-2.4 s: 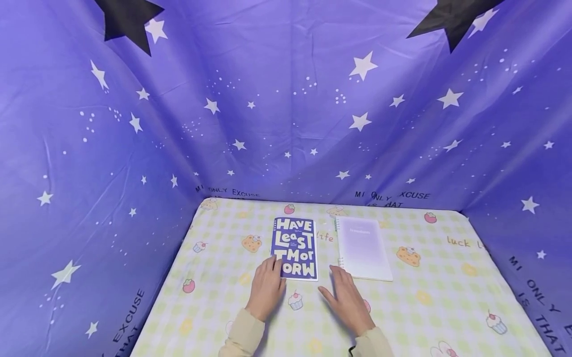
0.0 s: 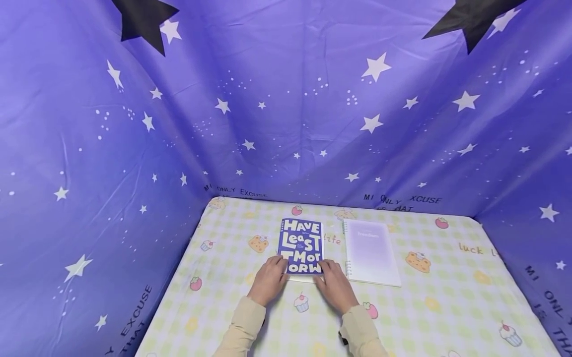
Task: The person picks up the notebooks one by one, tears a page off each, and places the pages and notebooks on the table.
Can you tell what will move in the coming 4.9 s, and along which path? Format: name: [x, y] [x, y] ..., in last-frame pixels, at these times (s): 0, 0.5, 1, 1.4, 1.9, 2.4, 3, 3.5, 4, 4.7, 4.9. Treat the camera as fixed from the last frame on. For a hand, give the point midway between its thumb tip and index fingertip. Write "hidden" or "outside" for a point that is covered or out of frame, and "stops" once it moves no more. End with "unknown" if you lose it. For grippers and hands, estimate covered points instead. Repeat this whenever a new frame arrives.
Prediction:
left hand: [295, 269] [296, 269] [296, 270] [296, 270] [296, 269] [295, 268] [296, 266] [294, 263] [292, 259] [288, 250] [288, 249]
right hand: [324, 269] [324, 265] [323, 264] [323, 258] [317, 253] [311, 250] [306, 249] [300, 252] [293, 255] [286, 255] [284, 257]

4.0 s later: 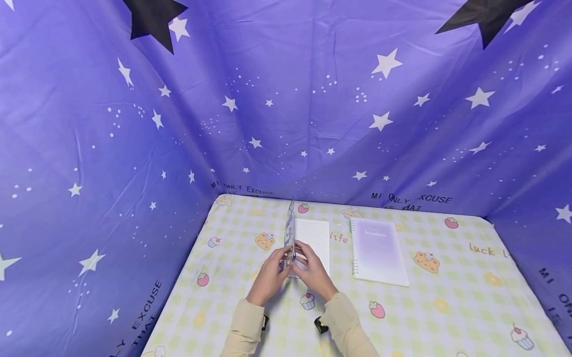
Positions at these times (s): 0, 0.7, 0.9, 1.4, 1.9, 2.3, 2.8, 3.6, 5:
blue lettered spiral notebook: [304, 242] [305, 244] [304, 244] [302, 245] [297, 244] [295, 245] [291, 245] [287, 245] [286, 246]
left hand: [299, 257] [295, 248] [294, 247] [286, 246] [274, 245] [268, 246] [259, 250] [251, 255] [246, 263]
right hand: [300, 253] [293, 254] [291, 255] [285, 258] [280, 261] [278, 266] [280, 270] stops

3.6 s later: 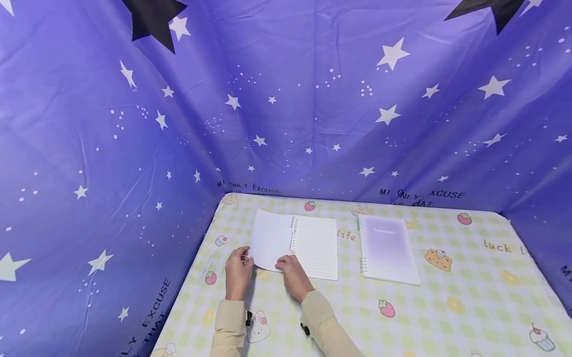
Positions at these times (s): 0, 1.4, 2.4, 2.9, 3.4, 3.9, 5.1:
left hand: [257, 254] [253, 262] [281, 250] [298, 259] [299, 262] [298, 267] [298, 269]
right hand: [289, 270] [285, 271] [307, 247] [317, 241] [324, 239] [330, 234] [338, 233]

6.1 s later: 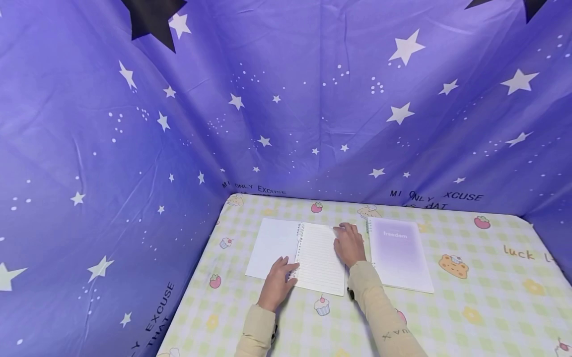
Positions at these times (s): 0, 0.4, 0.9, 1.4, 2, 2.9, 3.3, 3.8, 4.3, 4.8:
left hand: [304, 274] [303, 274] [303, 274] [303, 274] [304, 274] [303, 251] [304, 243] stops
right hand: [343, 233] [344, 229] [343, 230] [342, 225] [339, 228] [339, 234] [337, 240] [332, 242] [327, 248] [324, 252]

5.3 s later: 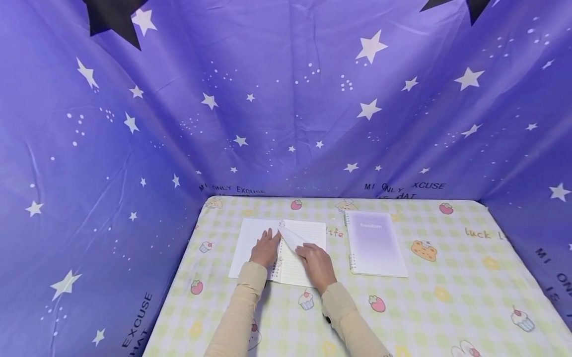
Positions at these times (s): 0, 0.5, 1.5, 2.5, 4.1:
white lined notebook page: [292, 248] [292, 249] [288, 257] [294, 259] [277, 269]
left hand: [284, 240] [282, 242] [287, 238] [285, 263] [290, 264]
right hand: [304, 253] [305, 258] [300, 273] [314, 259] [307, 272]

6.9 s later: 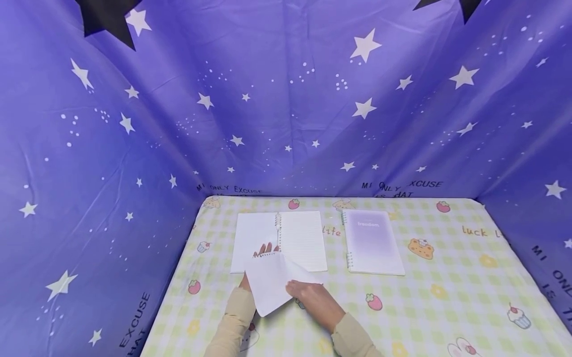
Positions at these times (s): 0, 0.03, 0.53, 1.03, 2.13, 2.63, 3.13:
white lined notebook page: [277, 281] [277, 280] [278, 283] [276, 300] [269, 311] [262, 308] [266, 285]
right hand: [298, 294] [298, 294] [296, 296] [296, 309] [296, 322] [295, 321] [299, 301]

